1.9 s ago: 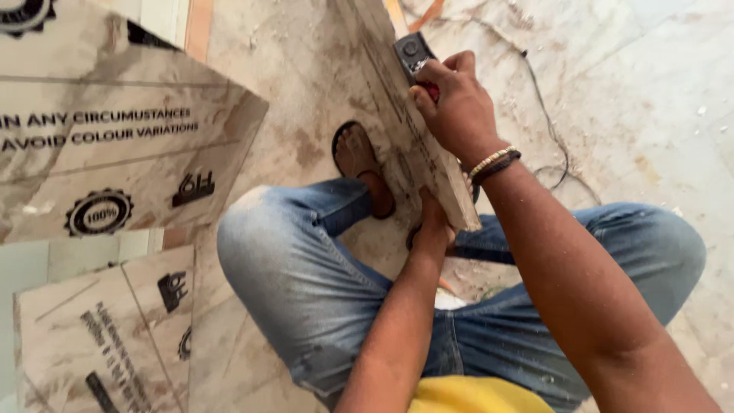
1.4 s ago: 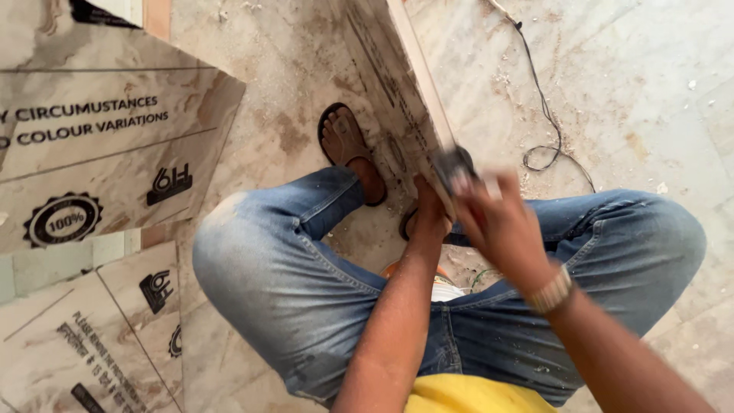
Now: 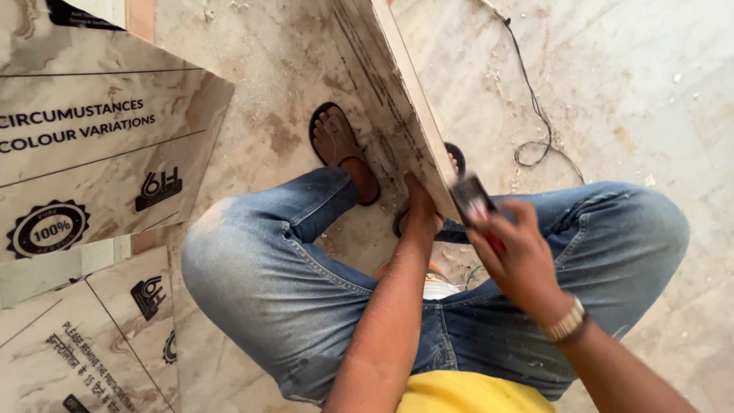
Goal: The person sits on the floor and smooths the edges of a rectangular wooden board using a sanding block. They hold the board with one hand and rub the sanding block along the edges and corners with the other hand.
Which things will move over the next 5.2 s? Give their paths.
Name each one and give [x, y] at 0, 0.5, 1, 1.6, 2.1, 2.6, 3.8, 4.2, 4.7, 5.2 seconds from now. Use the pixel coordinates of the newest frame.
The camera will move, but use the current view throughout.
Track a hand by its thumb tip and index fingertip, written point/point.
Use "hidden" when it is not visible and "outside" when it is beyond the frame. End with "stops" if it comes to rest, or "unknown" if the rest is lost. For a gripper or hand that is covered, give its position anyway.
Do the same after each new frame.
marble-patterned laminated wooden board: [388, 83] [392, 79] [385, 82] [386, 81] [391, 78] [386, 74] [392, 74] [385, 60] [383, 95] [371, 90]
small black and red hand plane (sanding block): [481, 218] [466, 190] [408, 57] [429, 102] [490, 248] [428, 97] [447, 147] outside [443, 171] [433, 178]
left hand: [407, 168]/[443, 153] [409, 168]/[442, 161] [407, 167]/[437, 156] [406, 172]/[438, 158] [410, 169]/[439, 165] [407, 165]/[442, 159] [411, 171]/[442, 168] [410, 169]/[443, 169] [417, 185]/[439, 194] [413, 117]/[370, 111]
right hand: [471, 238]/[476, 222] [461, 213]/[464, 195] [400, 82]/[407, 70] [422, 124]/[430, 114] [478, 267]/[482, 248] [419, 118]/[425, 106] [439, 174]/[443, 160] outside [442, 174]/[444, 154] [441, 169]/[431, 164]

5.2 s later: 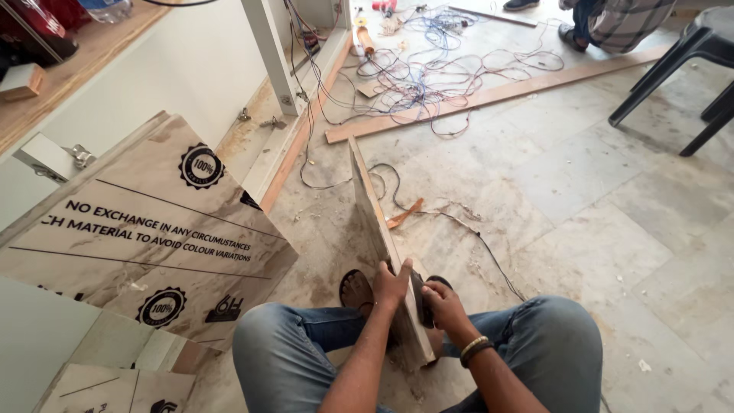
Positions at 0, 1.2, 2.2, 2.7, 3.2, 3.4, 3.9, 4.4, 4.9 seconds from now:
marble-patterned laminated wooden board: [385, 247] [381, 245] [395, 285] [397, 270] [391, 269] [379, 257] [374, 259] [368, 256] [379, 262]
small black and red hand plane (sanding block): [422, 298] [436, 349] [435, 350] [387, 248] [417, 338] [399, 275] [402, 305] [365, 211] [396, 291]
left hand: [409, 261]/[385, 262] [404, 243]/[388, 236] [401, 254]/[393, 260] [402, 277]/[405, 273] [355, 227]/[368, 242] [345, 198]/[358, 212] [332, 193]/[350, 197] [315, 186]/[328, 195] [335, 189]/[348, 206]
right hand: [426, 290]/[421, 290] [432, 359]/[435, 353] [432, 368]/[433, 350] [379, 257]/[384, 251] [413, 353]/[414, 339] [395, 290]/[398, 282] [399, 323]/[399, 311] [361, 221]/[364, 216] [395, 310]/[395, 299]

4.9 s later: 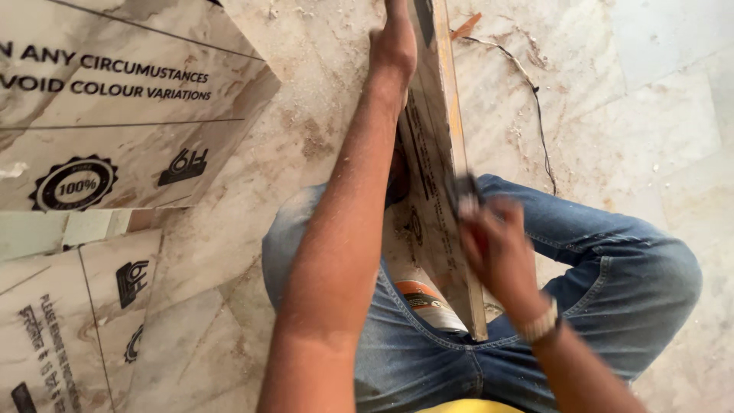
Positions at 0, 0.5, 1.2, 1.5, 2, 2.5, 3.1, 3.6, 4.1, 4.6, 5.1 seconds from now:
marble-patterned laminated wooden board: [437, 143] [444, 144] [449, 146] [450, 142] [451, 143] [449, 149] [448, 147] [452, 148] [444, 150] [451, 146] [457, 144]
small black and red hand plane (sanding block): [469, 209] [475, 242] [484, 231] [479, 201] [494, 260] [472, 73] [480, 156] [498, 297] [470, 92] [488, 210] [495, 273]
left hand: outside/[393, 18] [398, 22]/[409, 44] [411, 36]/[429, 70] [411, 37]/[418, 65] [403, 38]/[417, 72] [404, 34]/[419, 66] [406, 45]/[412, 65] [411, 46]/[437, 72] [399, 43]/[414, 63] [420, 45]/[431, 66] [418, 44]/[445, 73]
right hand: [464, 237]/[464, 220] [469, 268]/[469, 247] [474, 255]/[478, 235] [472, 220]/[475, 205] [485, 287]/[488, 265] [460, 97]/[467, 85] [474, 182]/[475, 167] [490, 319]/[490, 293] [459, 115]/[464, 98] [480, 232]/[483, 217] [487, 302]/[488, 280]

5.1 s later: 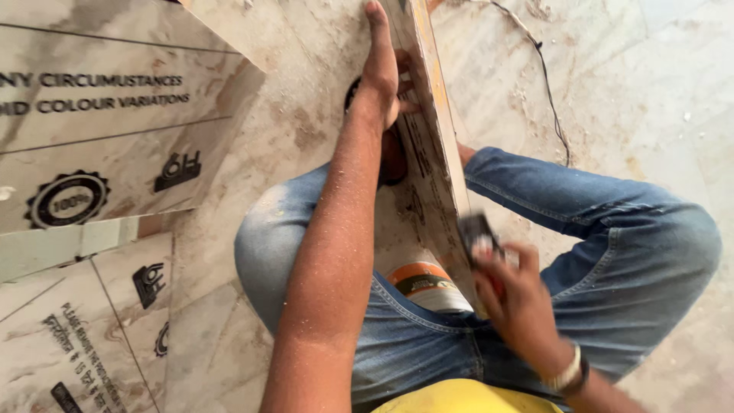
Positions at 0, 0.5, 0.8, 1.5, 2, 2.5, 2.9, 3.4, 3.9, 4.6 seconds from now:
small black and red hand plane (sanding block): [484, 252] [441, 48] [486, 274] [479, 225] [432, 13] [490, 267] [444, 71] [470, 179] [484, 262] [467, 203]
left hand: [371, 20]/[416, 47] [370, 21]/[411, 29] [368, 22]/[414, 52] [363, 34]/[406, 44] [367, 25]/[411, 28] [373, 36]/[397, 40] [376, 28]/[414, 33] [379, 30]/[382, 44] [361, 33]/[415, 54] [353, 33]/[408, 56]
right hand: [477, 283]/[476, 260] [432, 66]/[438, 54] [480, 300]/[479, 276] [472, 256]/[473, 231] [420, 24]/[428, 8] [481, 296]/[483, 273] [437, 93]/[443, 80] [464, 199]/[469, 183] [478, 291]/[480, 267] [465, 232]/[467, 210]

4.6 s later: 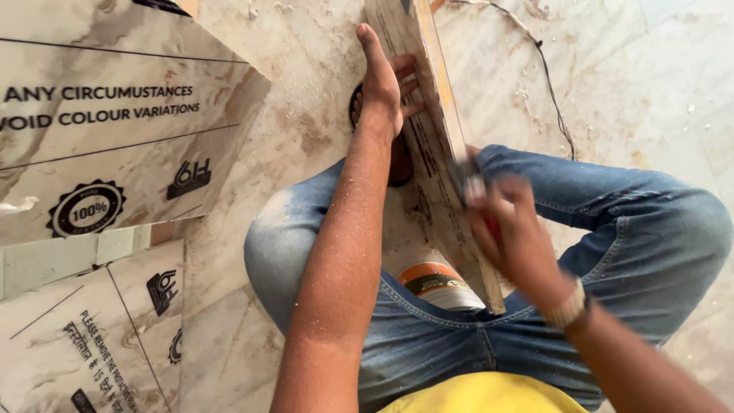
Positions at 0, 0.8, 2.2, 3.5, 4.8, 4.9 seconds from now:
marble-patterned laminated wooden board: [434, 120] [445, 135] [448, 127] [440, 103] [424, 107] [427, 111]
small black and red hand plane (sanding block): [477, 196] [438, 42] [475, 141] [505, 206] [431, 29] [433, 31]
left hand: [361, 34]/[414, 55] [432, 138]/[440, 164] [475, 233]/[466, 223] outside [422, 147]/[433, 149] [422, 155]/[437, 154]
right hand: [476, 224]/[477, 203] [430, 55]/[439, 38] [471, 169]/[474, 154] [498, 235]/[500, 209] [424, 61]/[424, 34] [425, 69]/[429, 38]

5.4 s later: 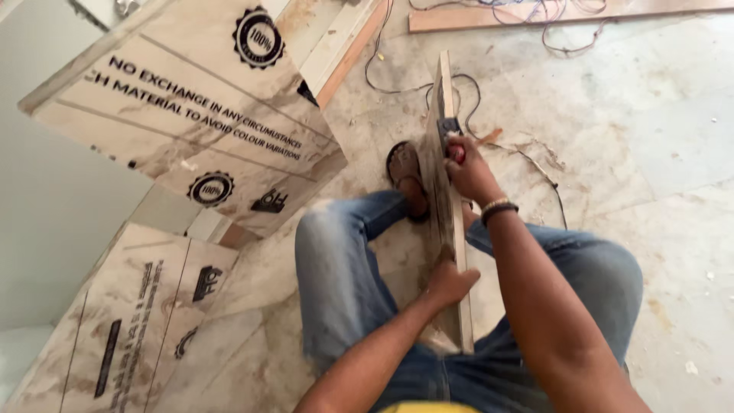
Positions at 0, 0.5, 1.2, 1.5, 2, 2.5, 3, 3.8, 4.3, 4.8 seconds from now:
marble-patterned laminated wooden board: [445, 197] [449, 207] [446, 168] [443, 170] [443, 173] [446, 172] [443, 165] [447, 167] [439, 157] [445, 165]
small black and red hand plane (sanding block): [453, 141] [457, 164] [456, 175] [444, 84] [454, 151] [440, 39] [455, 170] [455, 162] [431, 31] [455, 163]
left hand: [477, 272]/[464, 265] [479, 278]/[465, 275] [421, 130]/[437, 143] [415, 140]/[441, 158] [408, 134]/[420, 146] [423, 166]/[435, 173] [405, 152]/[428, 158] [409, 157]/[439, 162] [406, 156]/[432, 163] [405, 158]/[439, 161]
right hand: [447, 160]/[453, 141] [449, 180]/[457, 160] [447, 193]/[450, 175] [436, 96]/[441, 89] [444, 168]/[450, 157] [432, 39]/[438, 42] [447, 182]/[452, 173] [447, 175]/[453, 166] [427, 36]/[431, 36] [447, 176]/[452, 165]

